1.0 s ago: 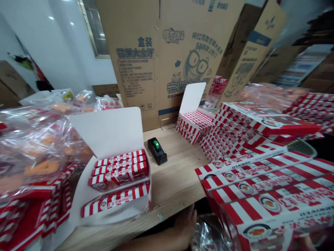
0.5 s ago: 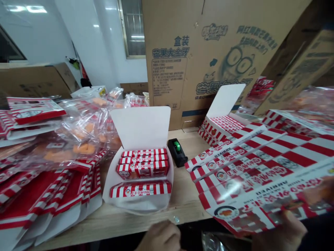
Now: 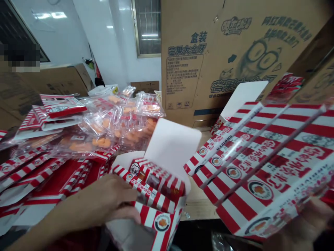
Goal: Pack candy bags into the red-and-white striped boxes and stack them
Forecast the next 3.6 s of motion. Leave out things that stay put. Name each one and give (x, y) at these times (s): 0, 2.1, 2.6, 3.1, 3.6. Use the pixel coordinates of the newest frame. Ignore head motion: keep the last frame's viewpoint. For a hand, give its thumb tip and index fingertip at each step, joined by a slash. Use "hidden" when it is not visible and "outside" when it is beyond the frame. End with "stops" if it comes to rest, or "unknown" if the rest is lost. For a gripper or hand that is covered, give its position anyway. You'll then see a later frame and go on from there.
red-and-white striped display box: (151, 201) (138, 207) (129, 193) (127, 190) (126, 205)
bunch of striped candy packs: (258, 167) (175, 178) (169, 172) (168, 178) (164, 186)
left hand: (140, 215)/(133, 213) (159, 158)/(149, 164) (176, 230)/(167, 206) (173, 224)/(170, 218) (136, 160)/(146, 148)
right hand: (302, 184)/(277, 157) (172, 164)/(168, 170) (170, 162)/(165, 167) (166, 164)/(162, 165) (166, 172)/(162, 164)

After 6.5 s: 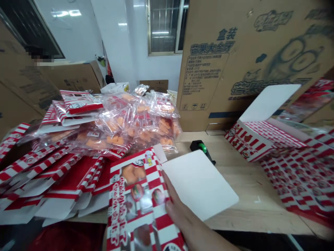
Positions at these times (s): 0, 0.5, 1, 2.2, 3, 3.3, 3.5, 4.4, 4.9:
red-and-white striped display box: (151, 209) (170, 178) (174, 179) (180, 194) (180, 186) (179, 189) (178, 189) (178, 188) (163, 175)
right hand: (165, 203)/(161, 173) (170, 205)/(158, 181) (205, 177)/(206, 159) (212, 191)/(202, 182) (218, 210)/(209, 198) (220, 224)/(211, 209) (220, 225)/(209, 212) (202, 223)/(195, 215) (211, 154)/(208, 155)

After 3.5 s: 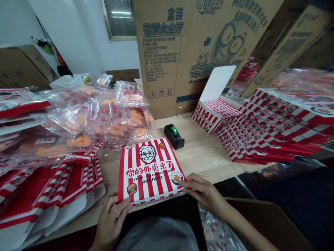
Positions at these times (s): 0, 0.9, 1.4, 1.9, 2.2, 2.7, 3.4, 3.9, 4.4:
red-and-white striped display box: (150, 172) (152, 170) (137, 163) (139, 160) (140, 160) (138, 160) (139, 162) (132, 164) (131, 165)
red-and-white striped display box: (215, 115) (215, 115) (215, 115) (215, 115) (215, 115) (215, 115) (215, 114) (214, 113) (207, 122)
left hand: (127, 205)/(130, 198) (126, 205)/(132, 204) (132, 189)/(137, 183) (136, 187)/(141, 181) (139, 183)/(141, 181) (140, 182)/(147, 172) (166, 168)/(166, 157) (154, 172)/(156, 162) (153, 175)/(155, 164)
right hand: (184, 187)/(176, 181) (173, 192)/(166, 187) (179, 134)/(177, 136) unknown

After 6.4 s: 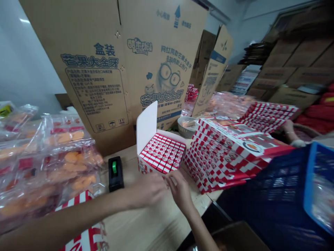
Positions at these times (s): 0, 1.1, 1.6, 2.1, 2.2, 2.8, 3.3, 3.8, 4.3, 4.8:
red-and-white striped display box: (161, 155) (162, 203) (161, 212) outside outside (139, 245) (144, 240) stops
striped candy pack with window: (243, 136) (243, 136) (243, 137) (195, 123) (175, 135) (164, 173) (170, 181) (170, 183) (174, 183) (175, 188)
left hand: (164, 192)/(163, 196) (170, 186)/(171, 178) (147, 236)/(149, 247) (159, 204)/(138, 205) (162, 195)/(138, 197) (136, 168)/(139, 166) (137, 158)/(138, 161) (136, 152)/(139, 149) (136, 158)/(138, 148) (137, 160)/(142, 152)
right hand: (166, 176)/(165, 181) (225, 204)/(219, 192) (299, 135)/(285, 141) (209, 162)/(210, 143) (195, 160)/(195, 144) (180, 179)/(176, 169) (173, 167)/(168, 159) (167, 168)/(162, 152) (168, 169)/(163, 153) (170, 172)/(164, 157)

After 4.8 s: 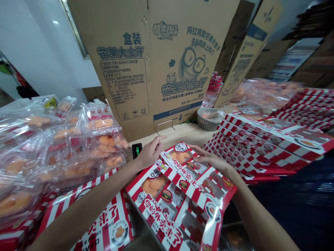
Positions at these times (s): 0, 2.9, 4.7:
red-and-white striped display box: (172, 208) (172, 248) (160, 198)
striped candy pack with window: (197, 174) (182, 221) hidden
right hand: (193, 159)/(186, 146) (195, 214)/(186, 179) unknown

